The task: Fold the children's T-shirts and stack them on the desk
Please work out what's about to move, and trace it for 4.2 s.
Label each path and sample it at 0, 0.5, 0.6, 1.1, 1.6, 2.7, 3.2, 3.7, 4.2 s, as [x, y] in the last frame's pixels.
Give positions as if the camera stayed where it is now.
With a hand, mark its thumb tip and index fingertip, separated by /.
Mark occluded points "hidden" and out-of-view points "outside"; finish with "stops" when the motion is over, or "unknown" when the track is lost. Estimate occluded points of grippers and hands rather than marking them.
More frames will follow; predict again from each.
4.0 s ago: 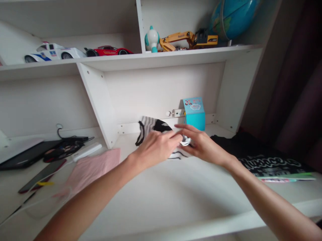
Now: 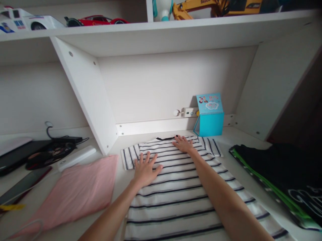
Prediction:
black-and-white striped T-shirt: [176, 186] [176, 186] [176, 186] [176, 186] [176, 186] [183, 189] [197, 192] [203, 189] [202, 181]
right hand: [173, 142]/[175, 137] [178, 140]/[180, 135] [179, 140]/[182, 136] [166, 145]/[164, 142] [165, 146]/[163, 141] outside outside outside [193, 203]/[191, 205]

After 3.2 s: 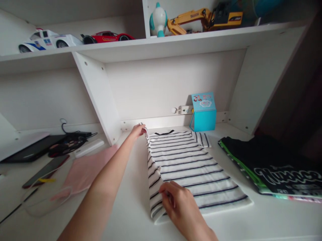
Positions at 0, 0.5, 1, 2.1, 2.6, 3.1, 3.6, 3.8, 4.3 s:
black-and-white striped T-shirt: [184, 169] [189, 168] [187, 160] [178, 168] [180, 167] [180, 167] [187, 172] [187, 173] [176, 178]
left hand: [146, 127]/[146, 128] [164, 131]/[165, 134] [155, 147]/[153, 141] [155, 150]/[155, 144] [155, 151]/[155, 145] [157, 151]/[156, 144] [163, 156]/[163, 148] unknown
right hand: [166, 195]/[159, 197] [176, 204]/[173, 205] [178, 174]/[178, 177] [163, 135]/[163, 133] [155, 151]/[153, 146] [183, 199]/[173, 202] [202, 140]/[205, 139] [198, 135]/[201, 135] [162, 146]/[161, 143]

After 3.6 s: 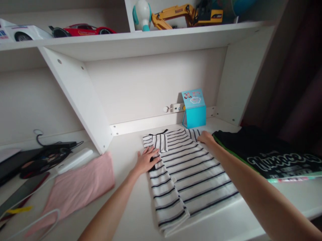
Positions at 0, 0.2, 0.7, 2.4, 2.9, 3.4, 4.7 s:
black-and-white striped T-shirt: [185, 171] [186, 172] [176, 179] [175, 171] [175, 171] [176, 174] [190, 205]
right hand: [197, 136]/[199, 136] [192, 132]/[195, 131] [158, 148]/[157, 145] [171, 129]/[171, 128] [171, 130]/[171, 128] [171, 158]/[170, 147] [267, 239]/[250, 216]

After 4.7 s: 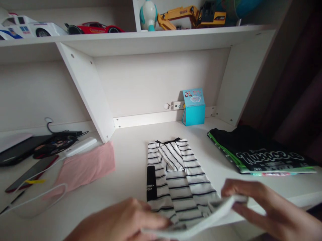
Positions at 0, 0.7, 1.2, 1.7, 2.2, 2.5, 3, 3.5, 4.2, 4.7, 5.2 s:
black-and-white striped T-shirt: [177, 184] [171, 158] [170, 159] [169, 148] [164, 163] [164, 163] [165, 161] [168, 153] stops
left hand: [158, 229]/[170, 236] [155, 142]/[155, 142] [153, 146]/[149, 146] [152, 132]/[149, 131] [135, 144]/[138, 139] [141, 140]/[143, 135] [141, 140]/[142, 135] [144, 142]/[144, 137] [158, 145]/[153, 137] [161, 145]/[156, 136] [148, 156]/[148, 155]
right hand: [232, 205]/[222, 190] [181, 137]/[180, 134] [183, 141]/[184, 141] [185, 130]/[187, 129] [184, 132]/[181, 134] [176, 145]/[170, 144] [171, 154]/[167, 146] [174, 145]/[174, 145] [175, 146]/[178, 136] [168, 162]/[166, 151] [187, 154]/[190, 149]

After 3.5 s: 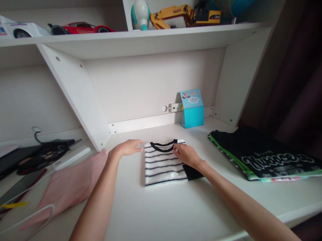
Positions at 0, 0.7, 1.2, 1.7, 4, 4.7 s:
black-and-white striped T-shirt: [169, 163] [168, 162] [168, 162] [171, 163] [281, 165] [281, 165]
pink T-shirt: [74, 183] [74, 183] [74, 183] [74, 183] [76, 188] [153, 199]
left hand: [142, 150]/[142, 144] [157, 152]/[151, 143] [161, 152]/[155, 142] [147, 166]/[147, 164] [88, 170]/[84, 169] [144, 169]/[150, 164]
right hand: [175, 151]/[175, 151] [176, 152]/[178, 141] [170, 172]/[167, 159] [189, 160]/[191, 155] [221, 135]/[217, 133] [173, 163]/[168, 159]

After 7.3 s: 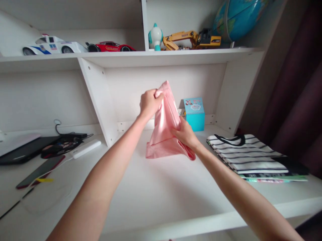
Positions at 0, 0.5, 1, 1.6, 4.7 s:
pink T-shirt: [166, 127] [148, 102] [165, 131] [160, 146] [136, 127]
left hand: [162, 95]/[158, 101] [118, 61]/[117, 68] [111, 91]/[111, 92] [118, 159]/[120, 161] unknown
right hand: [172, 129]/[173, 122] [221, 75]/[217, 75] [237, 55]/[230, 65] [210, 149]/[205, 148] [163, 131]/[170, 116]

